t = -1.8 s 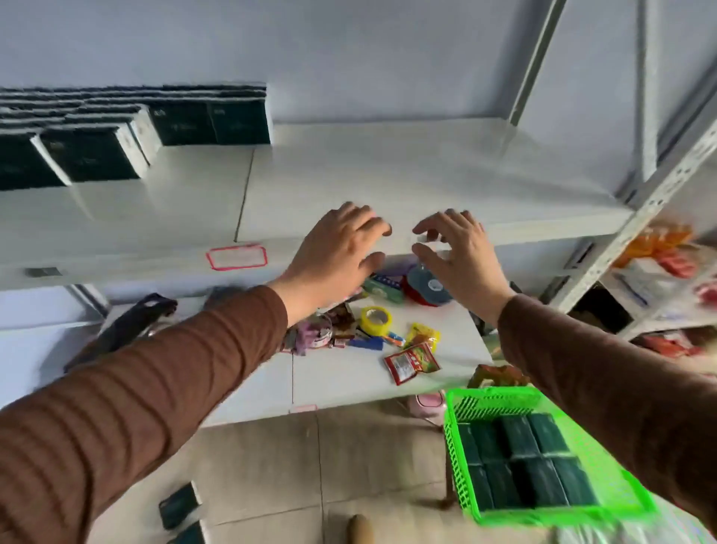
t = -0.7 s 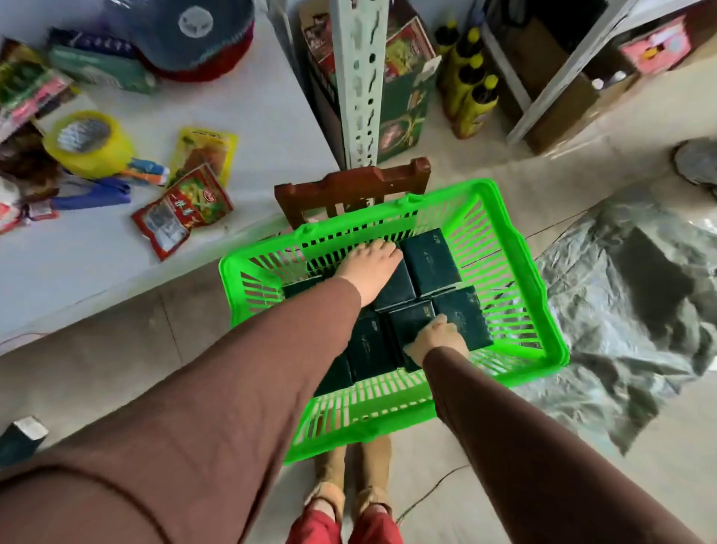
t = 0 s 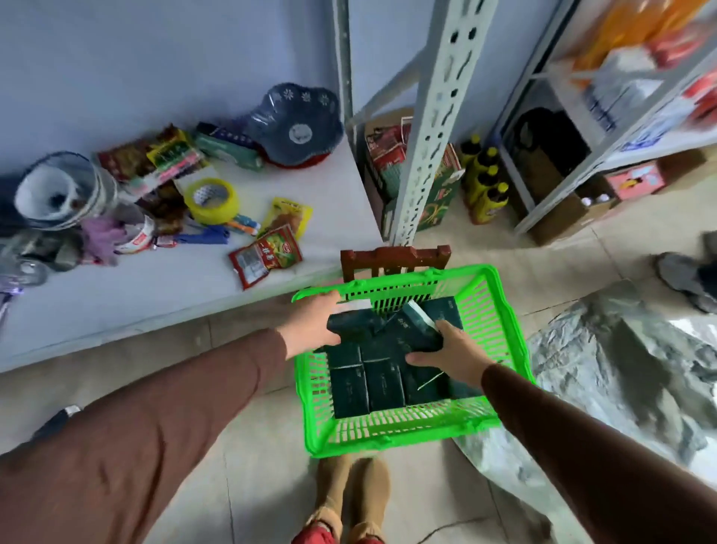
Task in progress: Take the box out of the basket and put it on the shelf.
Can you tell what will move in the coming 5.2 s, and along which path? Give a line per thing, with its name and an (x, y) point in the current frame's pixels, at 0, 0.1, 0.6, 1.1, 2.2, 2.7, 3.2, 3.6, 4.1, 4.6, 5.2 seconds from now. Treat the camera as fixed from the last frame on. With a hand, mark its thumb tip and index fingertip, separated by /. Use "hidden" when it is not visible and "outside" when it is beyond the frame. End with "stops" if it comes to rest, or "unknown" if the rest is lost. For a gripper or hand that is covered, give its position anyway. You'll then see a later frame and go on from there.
dark green box: (351, 323) (304, 307) hidden hidden hidden hidden hidden hidden hidden hidden hidden
dark green box: (410, 332) (390, 309) hidden hidden hidden hidden hidden hidden hidden hidden hidden
left hand: (340, 343)/(335, 301) (308, 327)/(293, 274) unknown
right hand: (406, 361)/(428, 344) (388, 335)/(410, 311) unknown

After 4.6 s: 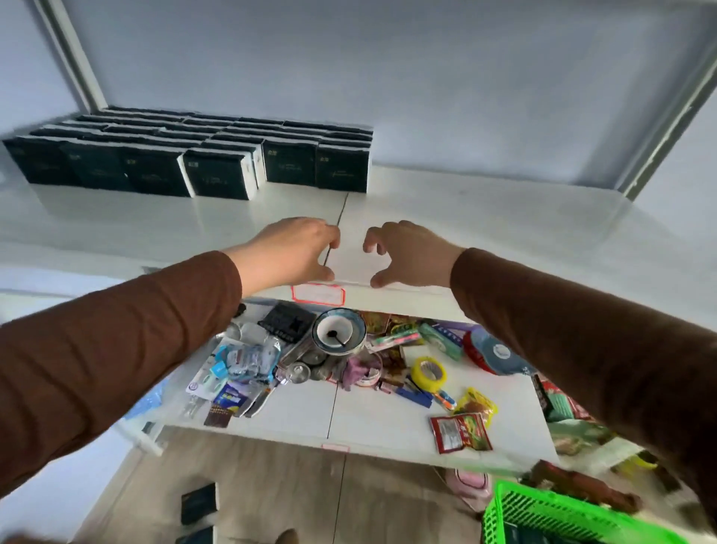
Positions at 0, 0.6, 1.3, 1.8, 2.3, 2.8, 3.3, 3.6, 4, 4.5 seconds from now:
dark green box: hidden hidden outside outside outside (620, 521) (411, 303) (308, 224) (291, 180) (291, 175)
dark green box: hidden outside outside outside outside outside (516, 279) (415, 224) (370, 185) (352, 188)
left hand: (334, 273)/(334, 245) outside/(465, 493) outside outside outside (574, 525)/(566, 473) (372, 318)/(366, 274) (288, 238)/(285, 205) (278, 192)/(282, 153) (270, 183)/(285, 151)
right hand: (371, 285)/(368, 251) outside/(539, 507) outside outside outside outside (536, 298)/(544, 261) (428, 232)/(442, 209) (378, 192)/(390, 172) (359, 195)/(371, 175)

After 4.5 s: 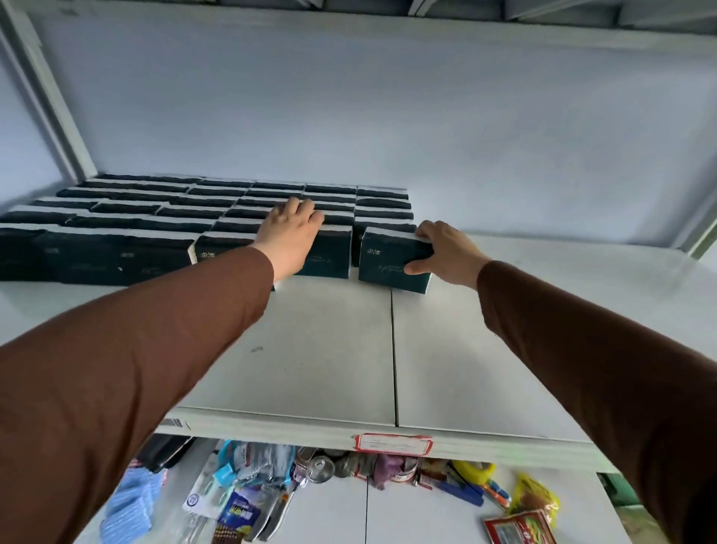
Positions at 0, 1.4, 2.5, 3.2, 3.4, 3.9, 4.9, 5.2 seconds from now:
dark green box: (394, 259) (370, 249) stops
dark green box: outside outside outside outside outside outside (329, 274) (324, 266)
dark green box: outside outside outside outside outside outside (426, 278) (408, 269)
left hand: (294, 256)/(311, 217) outside outside outside outside outside (313, 280)/(315, 242) (296, 265)/(316, 226)
right hand: (406, 269)/(417, 242) outside outside outside outside outside (434, 290)/(441, 263) (413, 279)/(427, 251)

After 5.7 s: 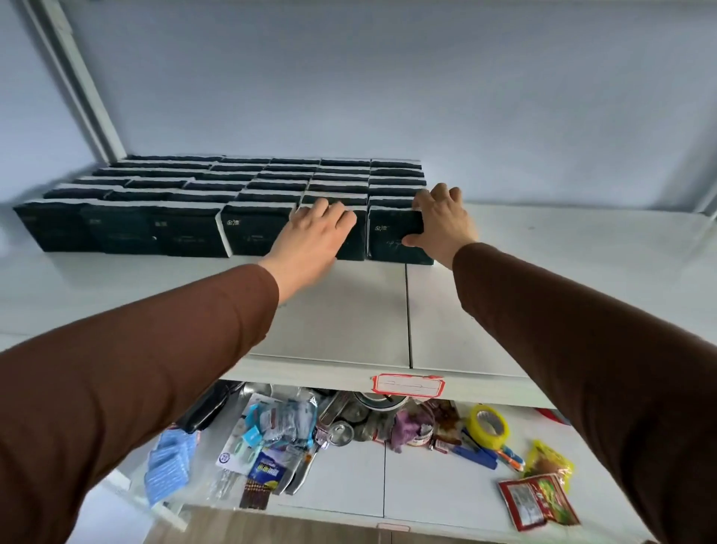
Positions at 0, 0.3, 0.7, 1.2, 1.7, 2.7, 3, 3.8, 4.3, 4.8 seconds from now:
dark green box: (338, 233) (321, 229) stops
dark green box: outside outside outside outside outside outside outside (703, 347) (497, 192) (457, 185)
dark green box: outside outside outside outside outside outside outside outside (602, 200) (537, 184)
left hand: (321, 255)/(339, 225) (326, 268)/(338, 251) (389, 301)/(389, 272) outside outside outside outside (680, 364)/(644, 315) (481, 202)/(480, 174) (443, 189)/(448, 159)
right hand: (405, 241)/(419, 208) (401, 241)/(415, 208) (444, 280)/(455, 245) outside outside outside outside outside (616, 213)/(622, 190) (547, 193)/(555, 176)

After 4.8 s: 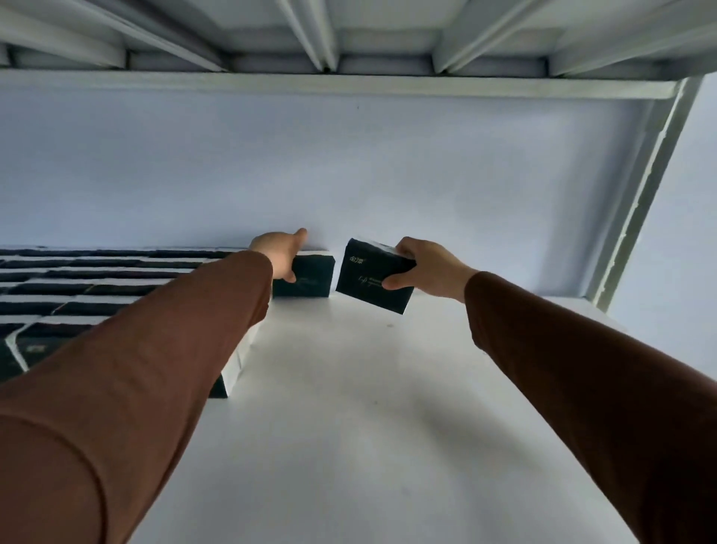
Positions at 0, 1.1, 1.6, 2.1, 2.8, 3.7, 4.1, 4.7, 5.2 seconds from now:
dark green box: (376, 275) (354, 272) stops
dark green box: outside outside outside outside outside outside outside outside (321, 303)
dark green box: outside outside outside outside outside outside outside outside (423, 309)
left hand: (291, 279)/(295, 245) (303, 308)/(314, 294) (322, 349)/(319, 316) outside outside outside outside outside/(335, 482) (299, 315)/(304, 274)
right hand: (384, 286)/(395, 266) (371, 276)/(380, 249) (368, 346)/(371, 307) outside outside outside outside outside/(686, 494) (435, 326)/(451, 291)

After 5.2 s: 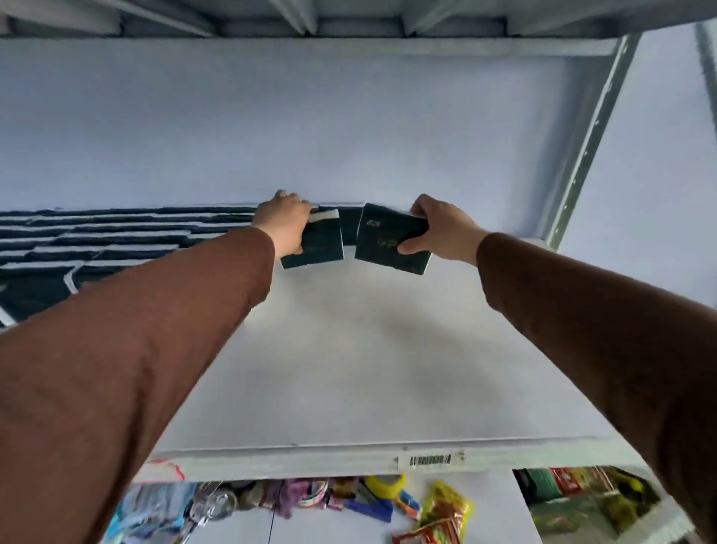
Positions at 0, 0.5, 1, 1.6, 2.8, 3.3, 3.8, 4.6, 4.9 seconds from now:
dark green box: (315, 239) (302, 238) (304, 235) (289, 228) stops
dark green box: (393, 238) (370, 227) (353, 233) (341, 226) stops
dark green box: outside outside outside outside outside outside outside outside (409, 398)
dark green box: outside outside outside outside outside outside outside outside (543, 365)
left hand: (298, 250)/(299, 217) (281, 216)/(295, 202) (289, 231)/(300, 212) (311, 274)/(308, 255) outside unknown
right hand: (402, 250)/(414, 224) (375, 228)/(387, 207) (358, 232)/(364, 208) (363, 237)/(370, 207) outside outside outside outside (575, 384)/(566, 334)

